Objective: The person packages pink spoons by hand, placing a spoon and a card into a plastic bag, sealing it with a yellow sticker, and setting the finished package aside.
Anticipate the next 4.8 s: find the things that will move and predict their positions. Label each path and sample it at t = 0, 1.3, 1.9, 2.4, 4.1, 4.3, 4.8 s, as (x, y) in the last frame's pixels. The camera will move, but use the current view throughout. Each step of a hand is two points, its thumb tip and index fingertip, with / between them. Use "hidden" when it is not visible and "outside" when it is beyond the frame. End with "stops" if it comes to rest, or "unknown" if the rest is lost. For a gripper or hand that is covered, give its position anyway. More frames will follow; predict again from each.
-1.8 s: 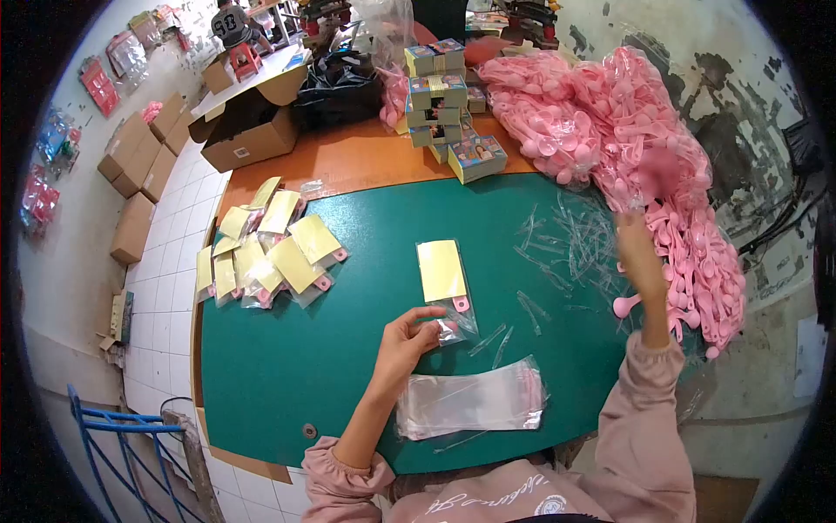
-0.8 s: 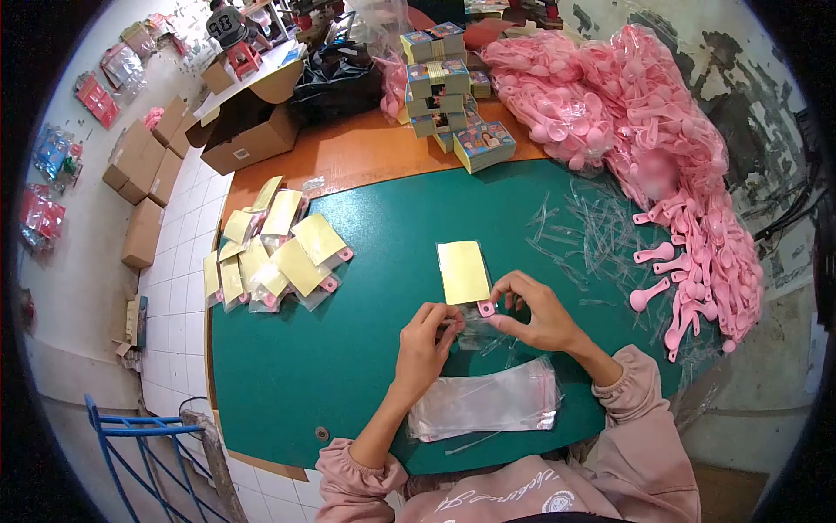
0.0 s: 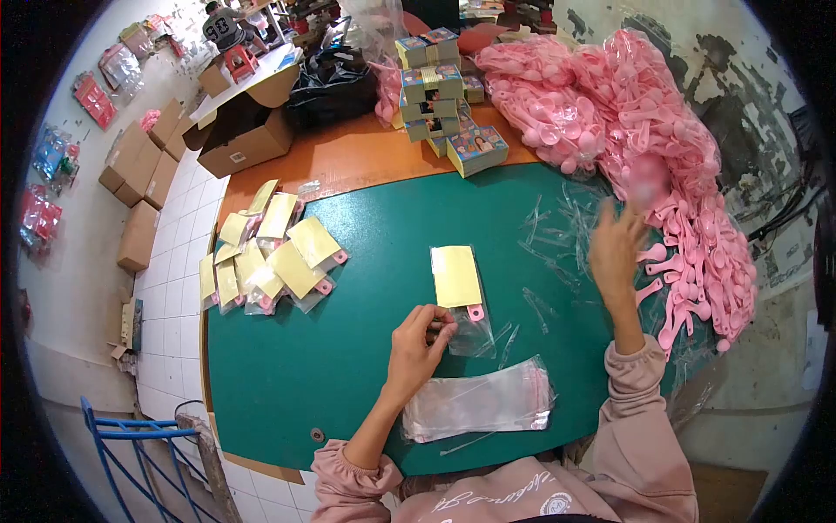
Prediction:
clear packet with yellow-backed card and pink spoon: (457, 282) (454, 287) (452, 289) (306, 253) stops
left hand: (452, 326)/(446, 318) (444, 320)/(433, 317) (443, 328)/(440, 297) (288, 316)/(267, 294) (482, 393)/(488, 382) (482, 396)/(483, 387) (484, 393)/(494, 380)
right hand: (549, 261)/(547, 240) (483, 310)/(485, 303) (491, 311)/(484, 290) (585, 245)/(572, 227) (727, 179)/(718, 169) (725, 205)/(717, 188) (660, 293)/(656, 282)

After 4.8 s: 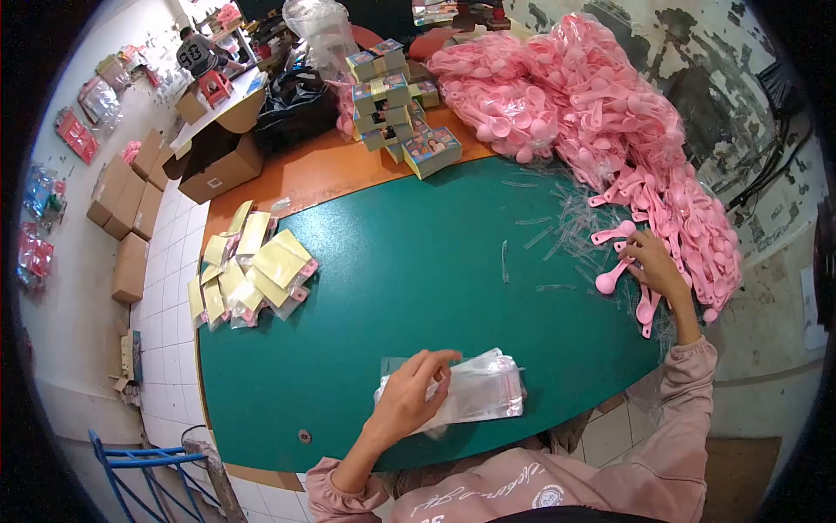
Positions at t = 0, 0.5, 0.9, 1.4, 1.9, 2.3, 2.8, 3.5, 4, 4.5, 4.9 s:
pink plastic spoon: (615, 275) (538, 338) (511, 357) (473, 277) (463, 267) (451, 288) (377, 306) (370, 294) (371, 295) (380, 319) (406, 329)
clear plastic bag: (460, 387) (456, 387) (452, 375) (428, 318) (431, 314) (439, 308) (372, 281) (369, 273) (369, 274) (392, 294) (421, 307)
stack of printed cards: (432, 150) (432, 150) (432, 150) (432, 150) (432, 150) (432, 150) (428, 149) (432, 160) (456, 196) stops
printed card with yellow back: hidden hidden hidden hidden hidden hidden hidden hidden hidden (488, 179) (468, 273)
left hand: (450, 381)/(457, 367) (446, 381)/(466, 360) (430, 395)/(441, 382) (427, 311)/(422, 295) (432, 294)/(435, 283) (432, 299)/(452, 304) (358, 263)/(383, 260) (351, 256)/(373, 251) (349, 256)/(371, 250) (374, 269)/(403, 273) (422, 282)/(440, 293)
right hand: (632, 269)/(626, 258) (564, 319)/(568, 305) (529, 341)/(530, 333) (493, 251)/(499, 234) (490, 238)/(503, 226) (478, 235)/(479, 240) (438, 166)/(429, 118) (456, 177)/(442, 132) (483, 220)/(468, 168) (495, 174)/(504, 155) (494, 245)/(491, 235)

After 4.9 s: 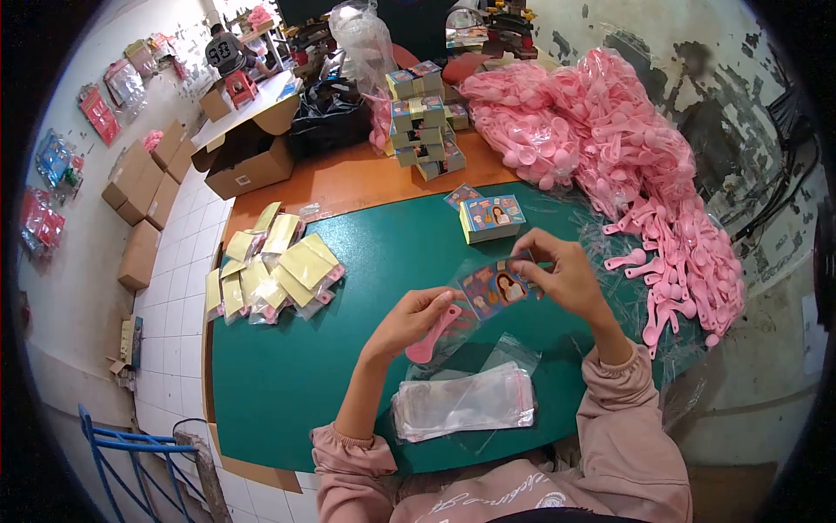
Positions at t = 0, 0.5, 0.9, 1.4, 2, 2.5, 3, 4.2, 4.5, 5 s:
pink plastic spoon: (432, 336) (439, 347) (466, 352) (469, 329) (477, 318) (483, 310) (473, 326) (485, 323) (484, 324) (349, 297)
clear plastic bag: (451, 315) (470, 331) (482, 329) (479, 316) (465, 288) (464, 291) (458, 298) (462, 300) (460, 300) (337, 271)
printed card with yellow back: (496, 286) (491, 321) (482, 324) (469, 310) (463, 276) (462, 279) (458, 289) (459, 294) (459, 294) (337, 266)
left hand: (453, 292)/(467, 304) (469, 317)/(475, 322) (461, 339)/(460, 300) (440, 335)/(447, 317) (451, 329)/(434, 306) (450, 336)/(440, 308) (451, 334)/(459, 318) (455, 325)/(444, 324) (457, 329)/(453, 314) (451, 350)/(442, 333)
right hand: (522, 262)/(519, 253) (509, 301)/(522, 287) (499, 314)/(504, 308) (498, 313)/(502, 306) (483, 332)/(475, 309) (463, 352)/(466, 338) (633, 257)/(626, 245) (486, 315)/(495, 313) (486, 316)/(485, 305) (631, 271)/(629, 261)

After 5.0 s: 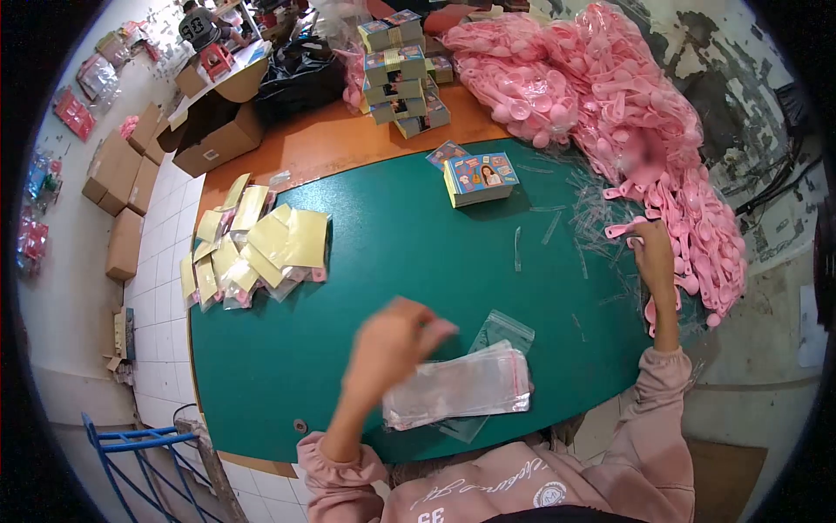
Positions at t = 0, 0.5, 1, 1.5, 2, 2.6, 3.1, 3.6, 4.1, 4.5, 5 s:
clear plastic bag: (502, 337) (489, 348) (483, 338) (480, 339) (474, 341) (463, 326) (460, 325) (475, 307) (459, 286) (448, 280) (441, 268)
pink plastic spoon: hidden hidden hidden hidden (666, 265) (583, 239) (493, 293) (483, 307) (462, 282) (448, 282) (427, 285)
left hand: (436, 331)/(426, 312) (482, 347)/(475, 340) (479, 342)/(475, 329) (475, 344)/(475, 336) (467, 343)/(468, 342) (463, 325)/(466, 318) (460, 314)/(464, 305) (475, 293)/(490, 288) (453, 257)/(476, 261) (434, 250)/(451, 248) (429, 250)/(450, 254)
right hand: (635, 242)/(633, 231) (627, 235)/(625, 222) (700, 217)/(700, 199) (734, 228)/(726, 211) (671, 274)/(667, 250) (604, 250)/(599, 234) (524, 267)/(518, 270) (506, 264)/(509, 246) (512, 298)/(481, 262) (495, 299)/(474, 237) (479, 311)/(458, 275)

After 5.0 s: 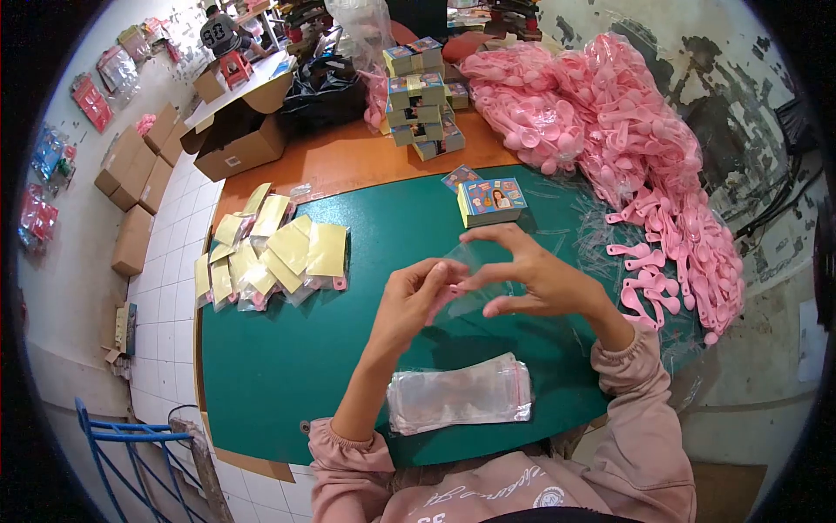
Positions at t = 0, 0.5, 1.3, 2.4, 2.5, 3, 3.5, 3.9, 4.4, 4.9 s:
clear plastic bag: (455, 281) (428, 271) (450, 278) (480, 307) (481, 309) (474, 311) (444, 284) stops
pink plastic spoon: (441, 295) (426, 293) (429, 305) (470, 326) (476, 322) (457, 316) (455, 307) (442, 306) hidden hidden
printed card with yellow back: (494, 196) (495, 195) (483, 258) (472, 305) (469, 303) (458, 306) (443, 275) stops
left hand: (445, 263)/(463, 268) (420, 249)/(432, 251) (443, 264)/(451, 266) (444, 318)/(431, 278) (450, 323)/(440, 280) (432, 308)/(426, 274) (435, 311)/(464, 328) (410, 311)/(438, 342) (407, 306)/(444, 334) (411, 307)/(443, 340)
right hand: (488, 319)/(471, 287) (511, 186)/(519, 180) (513, 243)/(512, 226) (497, 310)/(498, 305) (494, 304)/(500, 298) (496, 329)/(477, 300) (471, 327)/(464, 295) (442, 343)/(440, 325) (433, 338)/(437, 320) (440, 338)/(440, 325)

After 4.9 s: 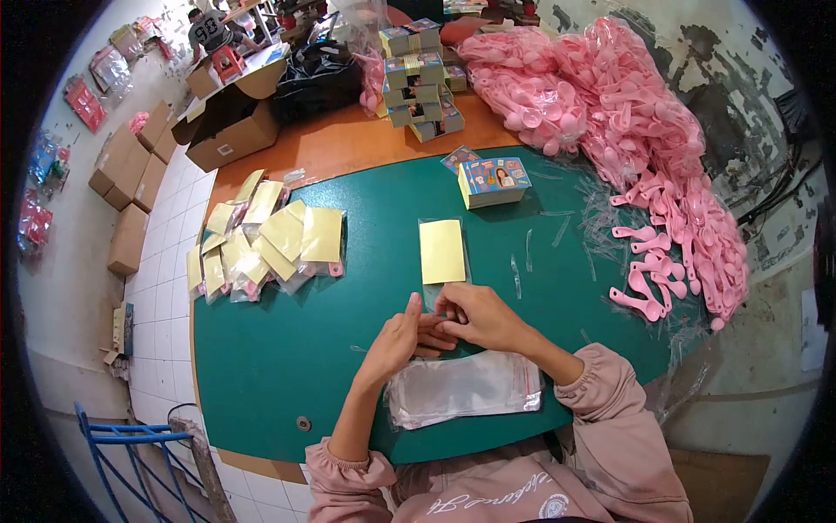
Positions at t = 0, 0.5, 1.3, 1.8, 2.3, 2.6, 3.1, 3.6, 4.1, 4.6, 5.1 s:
clear plastic bag: (443, 264) (441, 267) (453, 266) (459, 270) (454, 269) (453, 270) (301, 207) stops
pink plastic spoon: hidden hidden (468, 289) (469, 301) (467, 300) (466, 301) (316, 218) stops
printed card with yellow back: (441, 251) (440, 256) (452, 258) (458, 265) (453, 264) (451, 264) (299, 204) stops
pink plastic spoon: (635, 233) (635, 233) (635, 233) (635, 233) (635, 233) (635, 233) (629, 233) (661, 212) (619, 218) (576, 251) (534, 284)
clear plastic bag: hidden hidden hidden hidden hidden hidden (470, 383) (486, 381) (476, 344) (477, 331) (474, 326)
left hand: (413, 291)/(447, 327) (422, 301)/(438, 316) (429, 309)/(437, 307) (450, 310)/(441, 305) (446, 300)/(434, 296) (446, 303)/(438, 275) (349, 276)/(347, 261) (486, 365)/(490, 346) (475, 344)/(474, 330) (478, 330)/(474, 305) (471, 325)/(468, 293)
right hand: (444, 324)/(443, 311) (446, 342)/(452, 330) (483, 299)/(485, 287) (483, 298)/(484, 298) (485, 292)/(490, 284) (483, 295)/(477, 271) (641, 236)/(635, 228) (650, 211)/(655, 209) (645, 206)/(650, 204) (604, 228)/(609, 227) (566, 257)/(571, 259)

